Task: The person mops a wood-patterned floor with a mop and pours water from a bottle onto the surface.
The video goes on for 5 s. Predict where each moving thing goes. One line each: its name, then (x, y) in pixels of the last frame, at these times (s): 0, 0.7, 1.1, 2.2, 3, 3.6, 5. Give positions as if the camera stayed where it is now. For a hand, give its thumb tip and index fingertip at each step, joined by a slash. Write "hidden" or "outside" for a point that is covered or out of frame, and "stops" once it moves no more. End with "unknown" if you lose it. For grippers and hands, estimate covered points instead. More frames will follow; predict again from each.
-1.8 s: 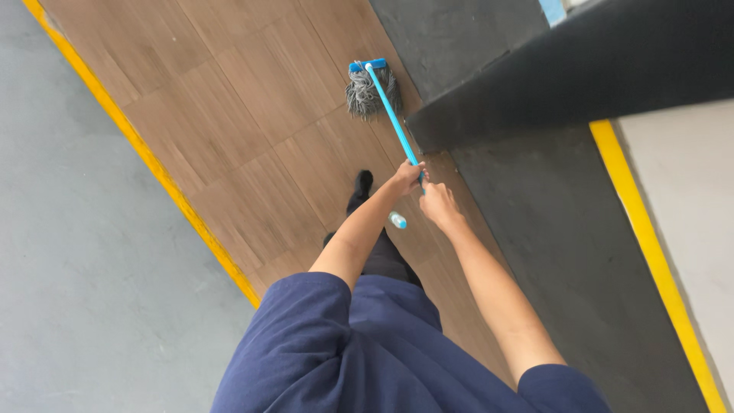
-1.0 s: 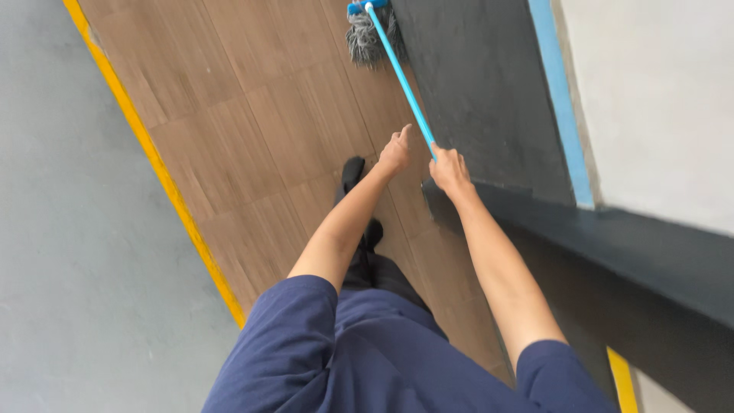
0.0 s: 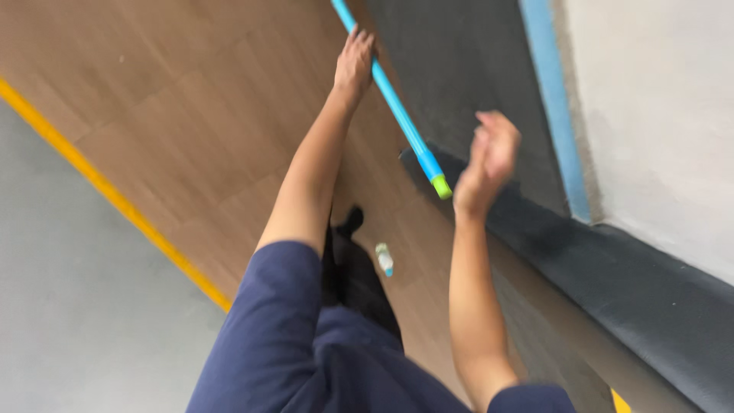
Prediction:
blue-handled string mop: (356, 37) (420, 140) (434, 194) (357, 279) (391, 296) (429, 289) outside
left hand: (372, 57)/(372, 46) (426, 138)/(433, 130) (439, 185)/(444, 181) (381, 252)/(384, 248) (414, 278)/(420, 272) (446, 259)/(447, 260) outside
right hand: (472, 142)/(471, 138) (479, 211)/(480, 225) (486, 240)/(480, 257) (435, 354)/(428, 359) (459, 379)/(455, 388) (471, 385)/(476, 393) outside

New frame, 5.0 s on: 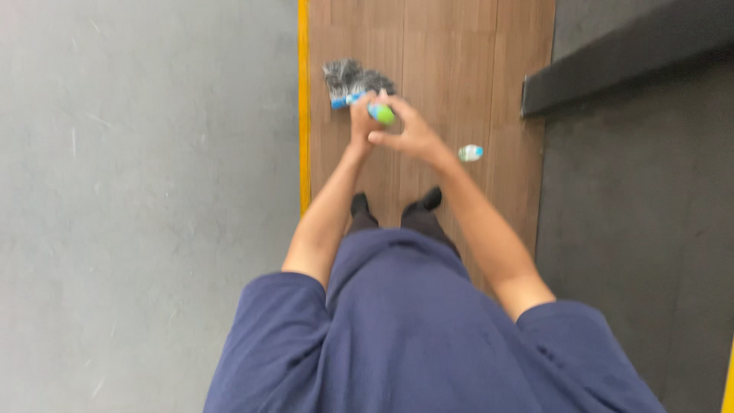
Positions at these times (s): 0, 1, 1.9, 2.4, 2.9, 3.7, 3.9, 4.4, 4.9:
blue-handled string mop: (368, 107) (400, 144) (375, 214) (372, 193) (377, 193) (377, 175) (377, 164) (408, 102) (457, 164)
clear plastic bottle with blue cap: (470, 153) (470, 153) (470, 153) (470, 153) (469, 155) (510, 126) (524, 126) (550, 132) (569, 182)
left hand: (385, 98)/(382, 107) (426, 119)/(416, 129) (389, 187)/(381, 195) (383, 172)/(379, 182) (389, 170)/(383, 179) (390, 135)/(384, 148) (386, 119)/(380, 135) (400, 59)/(398, 90) (452, 172)/(452, 180)
right hand: (375, 139)/(379, 106) (516, 155)/(515, 151) (459, 187)/(474, 185) (443, 179)/(465, 173) (448, 173)/(460, 170) (478, 148)/(495, 136) (487, 148)/(503, 128) (520, 138)/(544, 115) (555, 170)/(569, 152)

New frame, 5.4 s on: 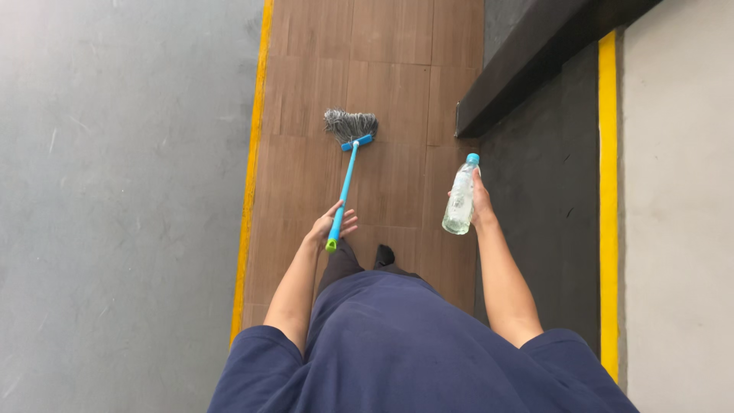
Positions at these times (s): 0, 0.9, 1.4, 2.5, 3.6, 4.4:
blue-handled string mop: (346, 184) (346, 202) (329, 214) (315, 256) (314, 305) (312, 394)
clear plastic bottle with blue cap: (461, 197) (474, 212) (349, 219) (387, 278) (446, 381) outside
left hand: (343, 212)/(346, 199) (348, 237)/(347, 237) (330, 252)/(330, 251) (316, 289)/(314, 288) (318, 334)/(316, 336) outside
right hand: (477, 168)/(459, 176) (474, 191)/(464, 197) (343, 209)/(346, 207) (387, 256)/(388, 252) (447, 346)/(442, 339) (344, 408)/(347, 400)

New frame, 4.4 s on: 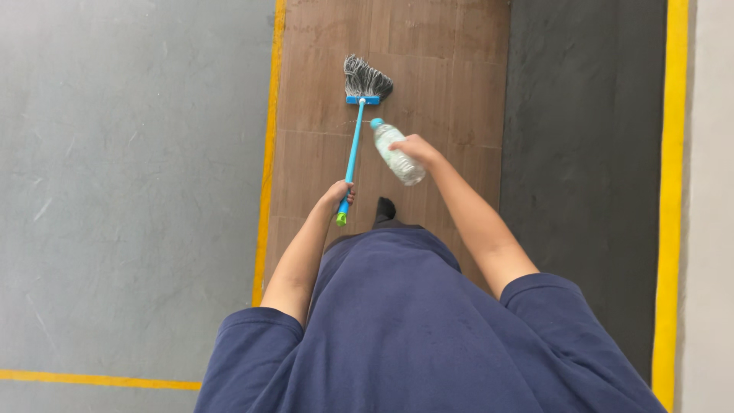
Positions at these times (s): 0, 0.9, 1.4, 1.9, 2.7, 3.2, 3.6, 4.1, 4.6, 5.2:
blue-handled string mop: (354, 148) (333, 244) (341, 280) (341, 338) outside outside outside outside outside outside
clear plastic bottle with blue cap: (398, 154) (430, 256) (429, 291) (442, 354) outside outside outside outside outside outside
left hand: (355, 181)/(353, 183) (342, 273)/(339, 281) (341, 307)/(344, 313) (345, 373)/(342, 383) outside outside outside outside outside outside
right hand: (388, 147)/(390, 150) (421, 244)/(425, 243) (421, 286)/(424, 283) (432, 349)/(432, 342) outside outside outside outside outside outside

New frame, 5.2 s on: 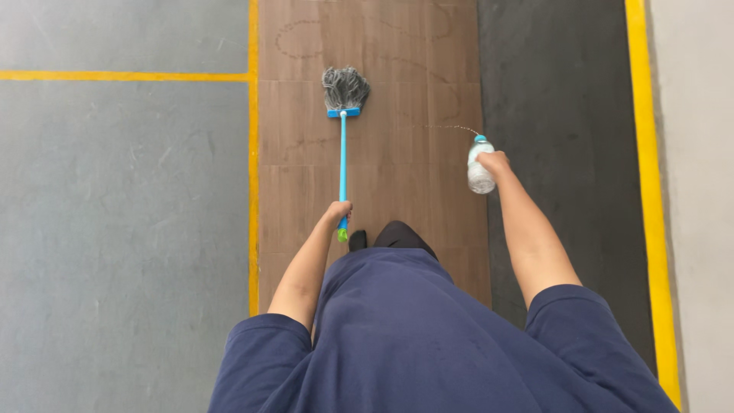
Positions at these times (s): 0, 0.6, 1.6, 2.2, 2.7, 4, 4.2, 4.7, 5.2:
blue-handled string mop: (343, 163) (352, 210) (350, 327) (342, 401) outside outside outside outside outside
clear plastic bottle with blue cap: (481, 166) (404, 214) (458, 335) outside outside outside outside outside outside
left hand: (355, 204)/(354, 209) (361, 248)/(361, 253) (359, 364)/(357, 368) outside outside outside outside outside outside
right hand: (475, 158)/(483, 159) (398, 215)/(401, 209) (448, 333)/(462, 323) outside/(377, 409) outside outside outside outside outside

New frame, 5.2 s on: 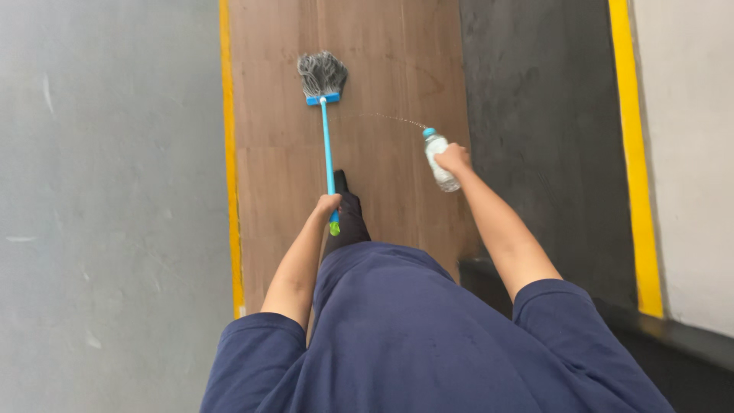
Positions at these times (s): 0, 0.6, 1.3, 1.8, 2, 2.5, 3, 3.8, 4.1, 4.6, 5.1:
blue-handled string mop: (328, 151) (323, 219) (309, 295) (322, 304) (325, 321) (342, 366) (339, 409) outside outside outside outside
clear plastic bottle with blue cap: (442, 162) (424, 226) (367, 308) (491, 334) (473, 340) (384, 389) (489, 405) outside outside outside outside
left hand: (342, 194)/(342, 201) (335, 265)/(335, 272) (321, 340)/(320, 345) (332, 349)/(331, 356) (337, 365)/(337, 372) (355, 407)/(353, 408) outside outside outside outside outside
right hand: (434, 154)/(445, 150) (415, 225)/(428, 217) (361, 309)/(368, 294) (484, 331)/(497, 324) (470, 340)/(479, 331) (381, 394)/(390, 375) (484, 406)/(495, 394) outside outside outside outside

